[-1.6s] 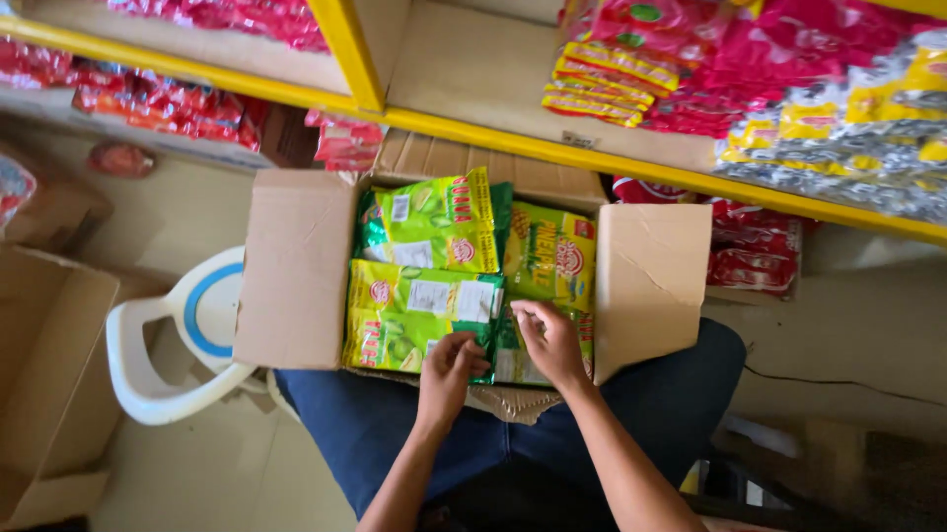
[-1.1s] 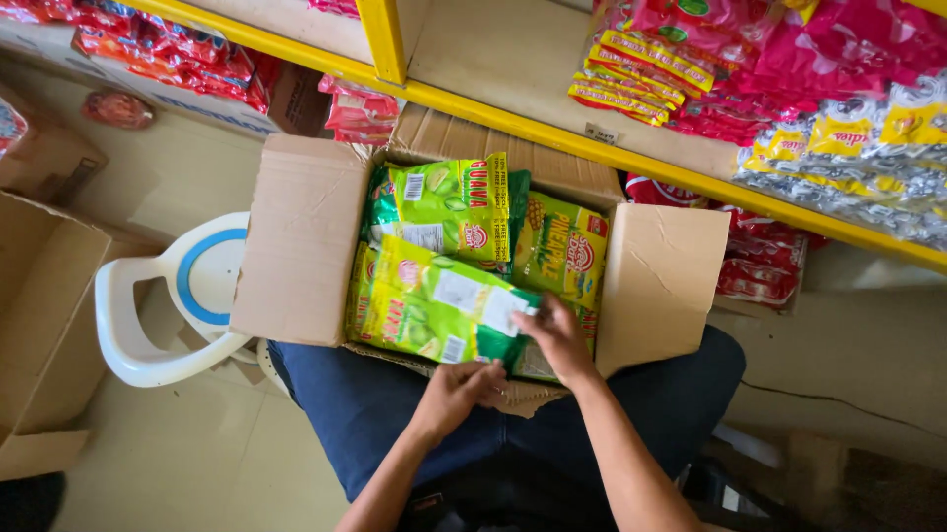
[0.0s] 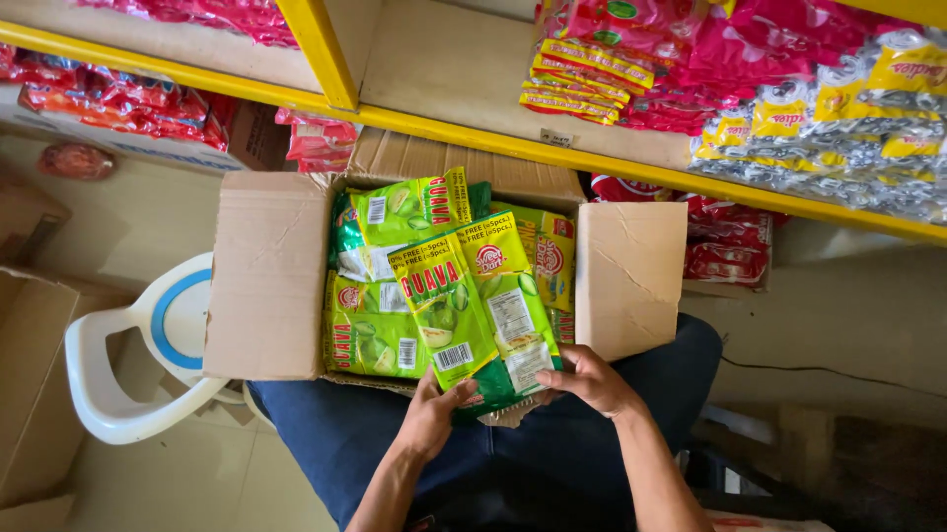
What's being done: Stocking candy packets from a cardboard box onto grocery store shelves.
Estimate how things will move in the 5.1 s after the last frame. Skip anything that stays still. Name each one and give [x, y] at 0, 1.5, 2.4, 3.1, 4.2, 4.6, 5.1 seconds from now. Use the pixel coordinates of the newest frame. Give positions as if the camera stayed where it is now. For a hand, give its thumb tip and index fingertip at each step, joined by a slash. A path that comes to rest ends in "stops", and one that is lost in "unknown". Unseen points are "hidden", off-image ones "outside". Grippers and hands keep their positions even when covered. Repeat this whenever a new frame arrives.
green guava candy packet: [476, 313] outside outside outside stops
green guava candy packet: [400, 219] hidden hidden hidden [406, 262] [426, 290] [468, 350]
left hand: [472, 383]/[469, 354] outside outside outside [430, 337]/[441, 335] [422, 348]/[437, 346] [441, 356]/[438, 342]
right hand: [542, 377]/[525, 361] outside outside outside [464, 269]/[480, 251] [475, 323]/[474, 308] [544, 367]/[521, 344]

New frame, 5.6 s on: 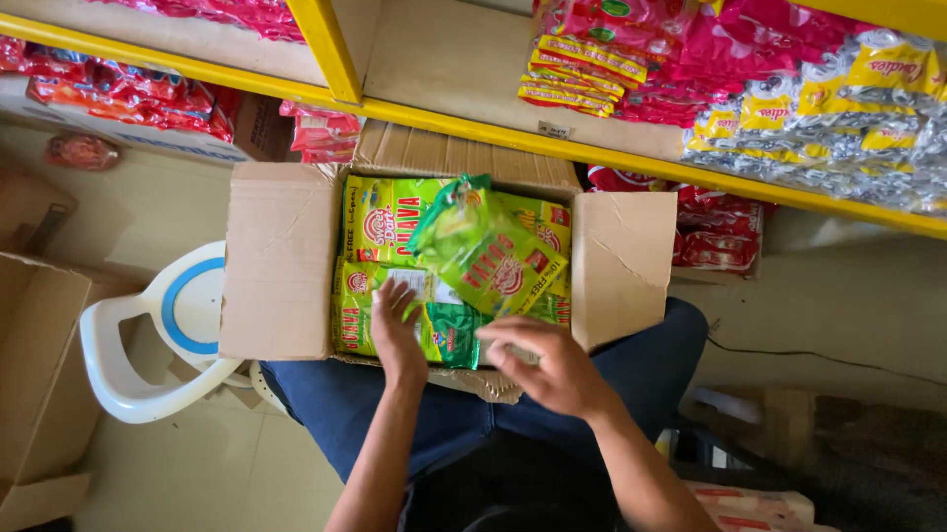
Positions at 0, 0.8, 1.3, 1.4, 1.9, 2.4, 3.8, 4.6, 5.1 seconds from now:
green guava candy packet: [482, 248] [483, 275] [509, 273] [510, 277] [571, 250] [845, 187] outside outside outside
left hand: [379, 295]/[396, 275] [468, 319]/[471, 313] [490, 329]/[489, 311] [491, 330]/[489, 309] [535, 315]/[532, 290] [723, 277]/[736, 227] outside outside [609, 121]/[599, 110]
right hand: [492, 356]/[481, 334] [524, 302]/[524, 293] [546, 315]/[537, 299] [550, 316]/[542, 298] [607, 307]/[597, 273] [809, 288]/[810, 254] outside outside [647, 118]/[639, 136]

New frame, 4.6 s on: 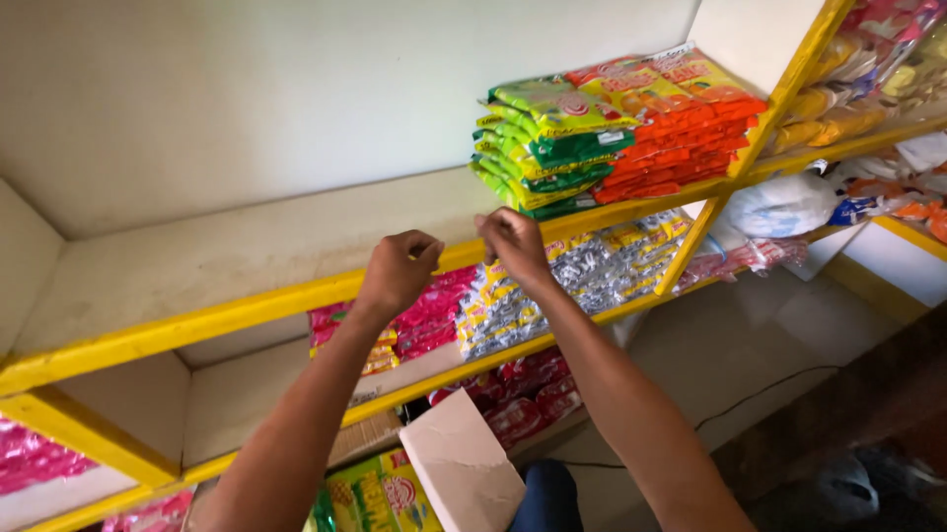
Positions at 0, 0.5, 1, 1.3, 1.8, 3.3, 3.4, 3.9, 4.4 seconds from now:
green guava candy packet: outside outside outside outside outside outside outside [388, 452] [462, 319]
left hand: [438, 243]/[437, 248] [319, 386]/[318, 381] outside outside outside outside outside outside/[371, 489] [447, 406]/[437, 350]
right hand: [478, 221]/[485, 235] [359, 365]/[367, 376] [322, 509]/[323, 496] [319, 527]/[324, 529] outside outside outside [448, 500]/[440, 457] [522, 375]/[530, 329]

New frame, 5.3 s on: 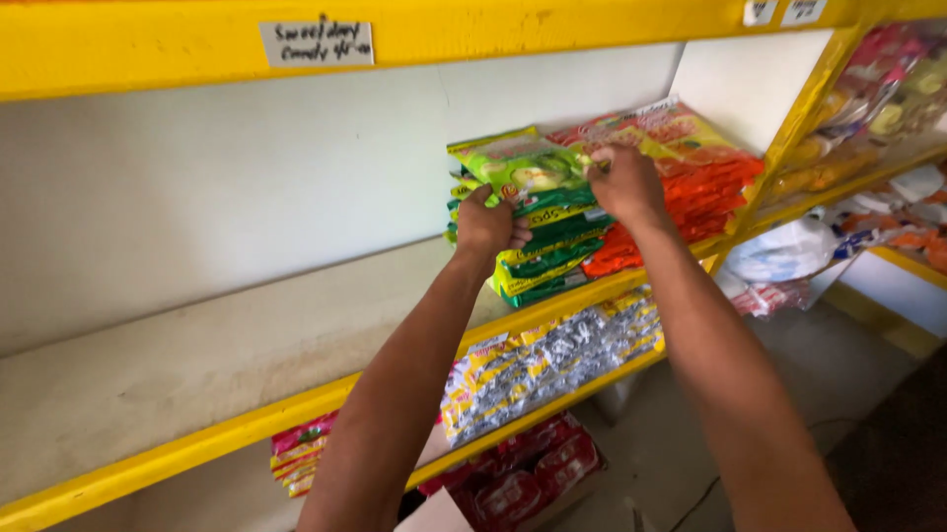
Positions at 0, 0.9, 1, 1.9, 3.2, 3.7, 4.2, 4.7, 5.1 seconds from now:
green guava candy packet: outside outside outside outside outside outside outside [388, 515] [426, 326]
left hand: [511, 201]/[500, 183] [493, 213]/[500, 217] [480, 235]/[490, 239] outside outside outside outside outside [425, 394]/[418, 357]
right hand: [591, 168]/[594, 157] [583, 175]/[583, 164] [568, 201]/[568, 185] outside outside outside outside outside [496, 357]/[491, 348]

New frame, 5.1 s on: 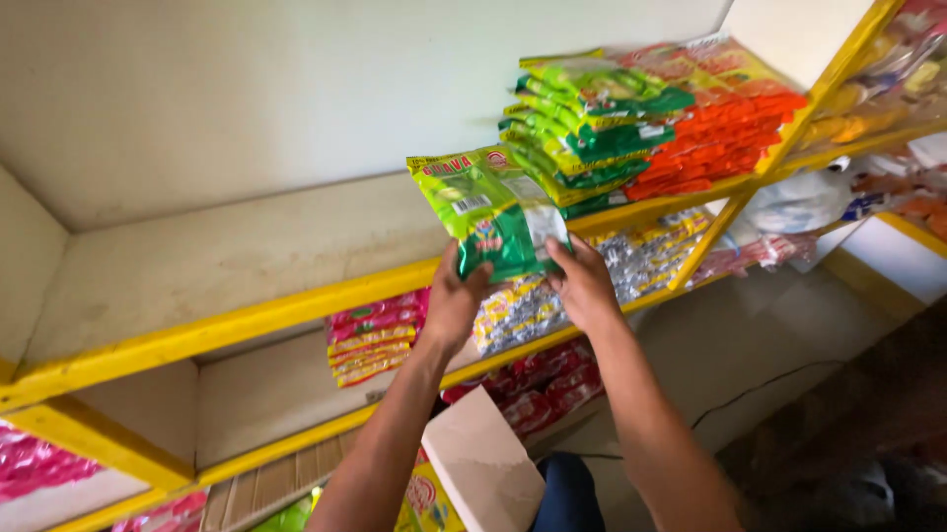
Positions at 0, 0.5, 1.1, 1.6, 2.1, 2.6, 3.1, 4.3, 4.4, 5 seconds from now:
green guava candy packet: [491, 211] [493, 172] [486, 173] [485, 204] stops
yellow pineapple candy packet: [419, 498] [419, 498] [419, 498] [419, 498] [419, 498] [334, 497] outside outside outside [425, 414]
left hand: [490, 264]/[485, 235] [493, 200]/[491, 197] [483, 215]/[465, 201] [467, 241]/[453, 226] [393, 436]/[402, 430] outside outside outside outside [439, 485]/[431, 460]
right hand: [551, 242]/[544, 238] [553, 193]/[553, 186] [547, 195]/[553, 189] [532, 213]/[547, 200] [441, 397]/[438, 386] [371, 489]/[367, 464] [371, 504]/[389, 471] outside outside [499, 448]/[492, 429]

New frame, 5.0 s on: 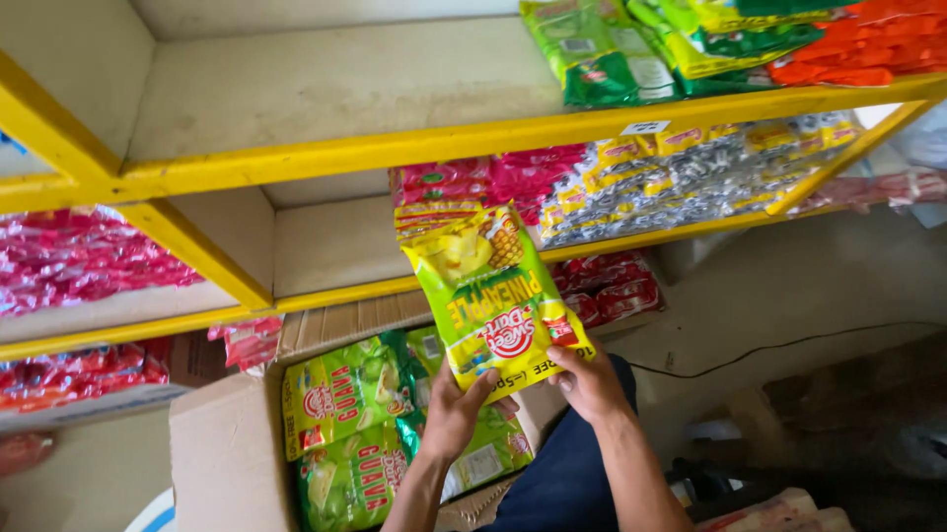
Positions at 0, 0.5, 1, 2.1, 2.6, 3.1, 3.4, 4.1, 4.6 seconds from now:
yellow pineapple candy packet: [496, 303] [604, 193] [621, 49] [602, 31] [602, 31] hidden hidden hidden hidden
green guava candy packet: [345, 393] [345, 393] [345, 393] [345, 393] [345, 393] [345, 393] [347, 412] [390, 436] [406, 433]
left hand: [494, 372]/[488, 348] [565, 272]/[565, 244] [573, 119]/[553, 107] [566, 141]/[573, 141] [446, 306]/[455, 300] [380, 476]/[382, 467] [376, 470]/[380, 459] [375, 469]/[369, 450] [402, 486]/[379, 450]
right hand: [555, 351]/[550, 332] [638, 266]/[636, 246] [660, 98]/[652, 104] [649, 94]/[640, 102] [498, 269]/[497, 261] [424, 412]/[422, 401] [402, 412]/[418, 386] [445, 463]/[433, 448] [446, 461]/[446, 426]

